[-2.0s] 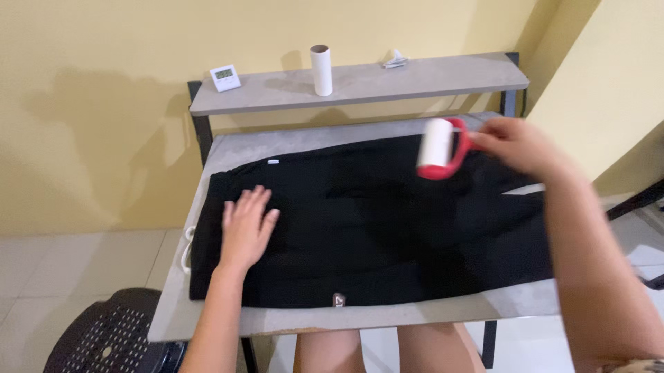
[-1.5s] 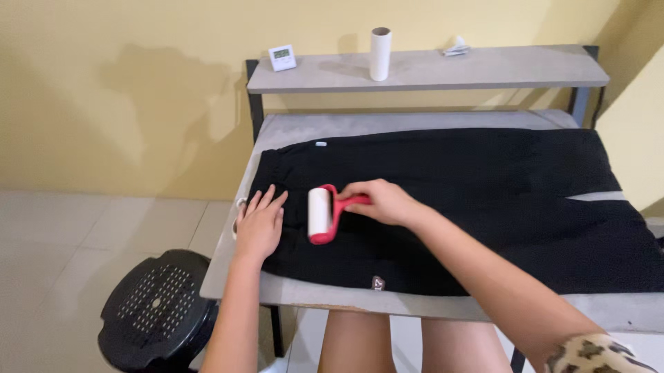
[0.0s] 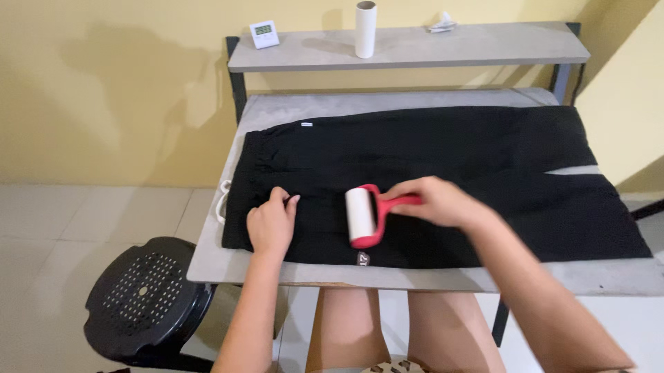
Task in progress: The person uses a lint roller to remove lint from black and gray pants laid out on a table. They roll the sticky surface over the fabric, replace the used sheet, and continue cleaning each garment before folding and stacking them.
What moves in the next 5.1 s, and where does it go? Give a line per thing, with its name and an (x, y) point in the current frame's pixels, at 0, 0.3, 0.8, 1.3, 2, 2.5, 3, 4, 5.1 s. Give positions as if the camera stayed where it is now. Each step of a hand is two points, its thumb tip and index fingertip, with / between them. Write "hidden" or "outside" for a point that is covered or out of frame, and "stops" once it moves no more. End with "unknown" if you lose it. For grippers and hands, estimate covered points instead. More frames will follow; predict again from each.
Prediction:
red-handled lint roller: (371, 213) (493, 211) (492, 201) (504, 213) (585, 217) (553, 205) (389, 238) (560, 248) (464, 141)
black pants: (415, 181) (415, 181) (415, 181) (415, 181) (415, 181) (414, 186) (375, 185) (368, 179) (390, 187)
left hand: (296, 196)/(285, 202) (286, 195)/(273, 199) (368, 202)/(359, 178) (389, 212)/(381, 183) (415, 186)/(409, 162) (401, 143)/(394, 145) (297, 181)/(293, 157) (363, 231)/(360, 204) (279, 168)/(289, 166)
right hand: (395, 214)/(384, 199) (516, 209)/(509, 195) (519, 191)/(515, 198) (517, 202)/(537, 208) (577, 273)/(594, 244) (549, 241)/(577, 232) (400, 279)/(422, 256) (573, 237)/(599, 235) (470, 178)/(486, 160)

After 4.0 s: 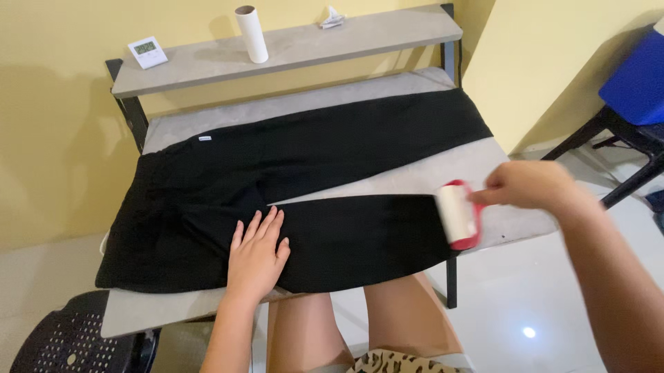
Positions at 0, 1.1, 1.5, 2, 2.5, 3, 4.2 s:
red-handled lint roller: (464, 212) (359, 133) (324, 138) (264, 174) (329, 166) (398, 118) (469, 129)
black pants: (280, 186) (293, 191) (287, 201) stops
left hand: (285, 239)/(278, 213) (171, 197)/(182, 193) (206, 191)/(208, 179) (226, 194)/(221, 170) (222, 196)/(219, 171) (257, 166)/(249, 147) (291, 163)/(278, 140)
right hand: (470, 201)/(493, 193) (372, 167)/(382, 147) (340, 150)/(355, 151) (270, 163)/(292, 171) (335, 157)/(353, 158) (412, 107)/(434, 114) (487, 117)/(499, 121)

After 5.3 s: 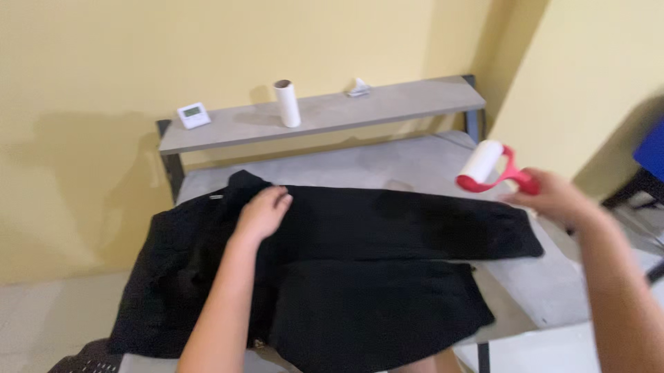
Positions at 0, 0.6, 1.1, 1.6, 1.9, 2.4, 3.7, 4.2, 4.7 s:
red-handled lint roller: (492, 170) (427, 175) (416, 226) (456, 154) (508, 118) (525, 186) (343, 257) (189, 268) (273, 256)
black pants: (306, 261) (316, 254) (308, 263) (314, 248) (301, 189) (319, 236) (326, 242) (303, 245) (308, 254)
left hand: (289, 197)/(284, 188) (201, 219)/(198, 191) (179, 264)/(176, 234) (182, 238)/(177, 207) (149, 220)/(137, 195) (135, 299)/(136, 287) (134, 299)/(130, 305) (142, 287)/(135, 289) (129, 284)/(119, 286)
right hand: (508, 200)/(520, 189) (444, 203)/(454, 185) (437, 279)/(445, 233) (462, 198)/(476, 173) (502, 161)/(523, 143) (537, 224)/(547, 209) (364, 277)/(373, 269) (197, 258)/(225, 256) (279, 248)/(304, 246)

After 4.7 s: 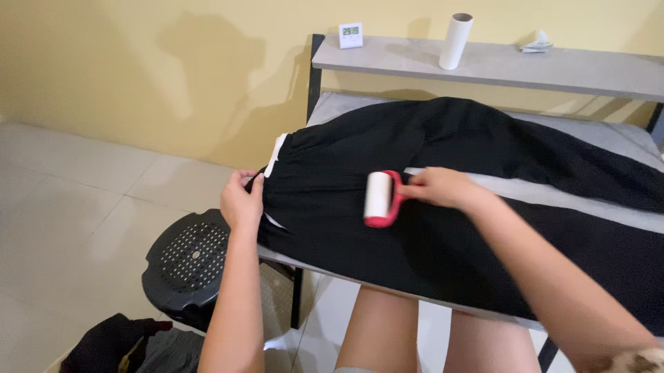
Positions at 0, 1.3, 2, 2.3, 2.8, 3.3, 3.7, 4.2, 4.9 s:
red-handled lint roller: (387, 198) (387, 230) (520, 225) (410, 206) (536, 231) outside (559, 268) (487, 228) (456, 250)
black pants: (436, 207) (436, 208) (436, 208) (436, 208) (436, 208) (436, 208) (455, 209) (451, 203) (451, 203)
left hand: (260, 176)/(251, 175) (280, 227)/(290, 202) (352, 212)/(348, 187) (374, 218)/(373, 190) (370, 220)/(368, 191) (435, 192)/(423, 172) (461, 174)/(449, 171) (390, 190)/(401, 165) (396, 249)/(412, 213)
right hand: (399, 192)/(419, 199) (413, 239)/(402, 222) (569, 230)/(550, 215) (434, 202)/(427, 196) (573, 228)/(559, 222) outside (579, 314)/(598, 304) (503, 263)/(511, 263) (474, 243)/(489, 249)

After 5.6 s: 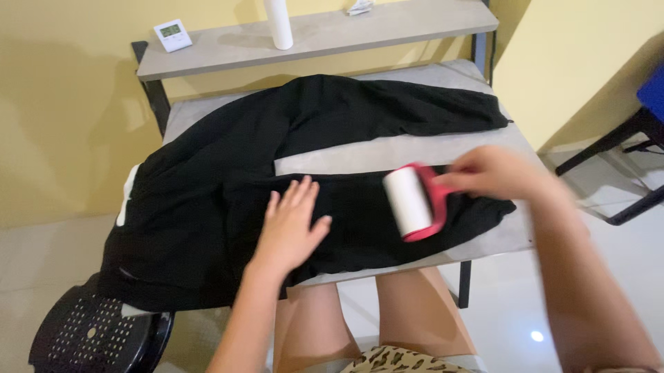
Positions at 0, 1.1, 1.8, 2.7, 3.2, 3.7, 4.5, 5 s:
red-handled lint roller: (420, 200) (380, 189) (499, 125) (375, 82) (379, 122) (409, 88) (468, 17) (411, 58)
black pants: (280, 192) (280, 192) (280, 192) (291, 190) (296, 199) (318, 200) (299, 172) (309, 193)
left hand: (325, 220)/(310, 183) (352, 237)/(326, 190) (335, 214)/(312, 187) (206, 129)/(207, 120) (239, 167)/(241, 174) (211, 138)/(205, 131) (101, 104)/(117, 114) (222, 137)/(208, 123)
right hand: (439, 184)/(461, 191) (395, 172)/(411, 181) (530, 122)/(529, 138) (378, 125)/(386, 112) (394, 155)/(405, 142) (423, 118)/(434, 102) (478, 66)/(483, 57) (419, 90)/(433, 84)

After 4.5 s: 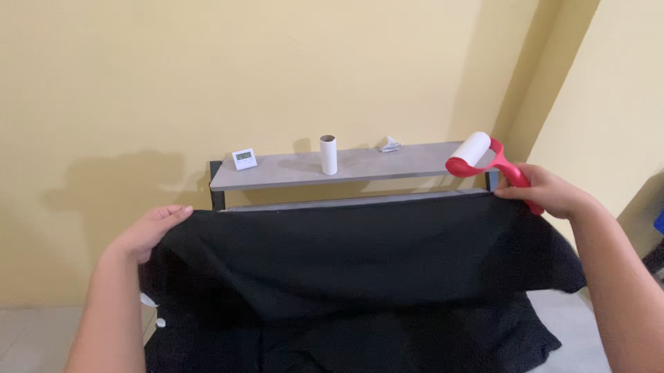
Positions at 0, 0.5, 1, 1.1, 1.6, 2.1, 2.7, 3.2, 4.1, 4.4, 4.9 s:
red-handled lint roller: (483, 157) (437, 180) (303, 232) (294, 234) (359, 228) (301, 255) (426, 242) (380, 251) (528, 236) (501, 221) (447, 218)
black pants: (358, 285) (355, 301) (354, 301) (354, 301) (354, 301) (354, 301) (354, 301) (354, 301) (354, 301) (354, 301) (353, 290)
left hand: (190, 212)/(197, 219) (275, 240)/(263, 227) (279, 273)/(264, 246) (273, 272)/(263, 246) (273, 274)/(262, 248) (269, 272)/(263, 247) (266, 271)/(263, 245) (373, 303)/(347, 254) (359, 282)/(334, 251) (370, 235)/(356, 219) (341, 202)/(337, 201)
right hand: (497, 194)/(501, 186) (446, 206)/(458, 201) (311, 220)/(322, 223) (301, 222)/(315, 226) (363, 216)/(379, 217) (308, 241)/(324, 243) (433, 231)/(452, 232) (391, 238)/(405, 245) (551, 225)/(562, 243) (507, 245)/(523, 242) (454, 254)/(469, 244)

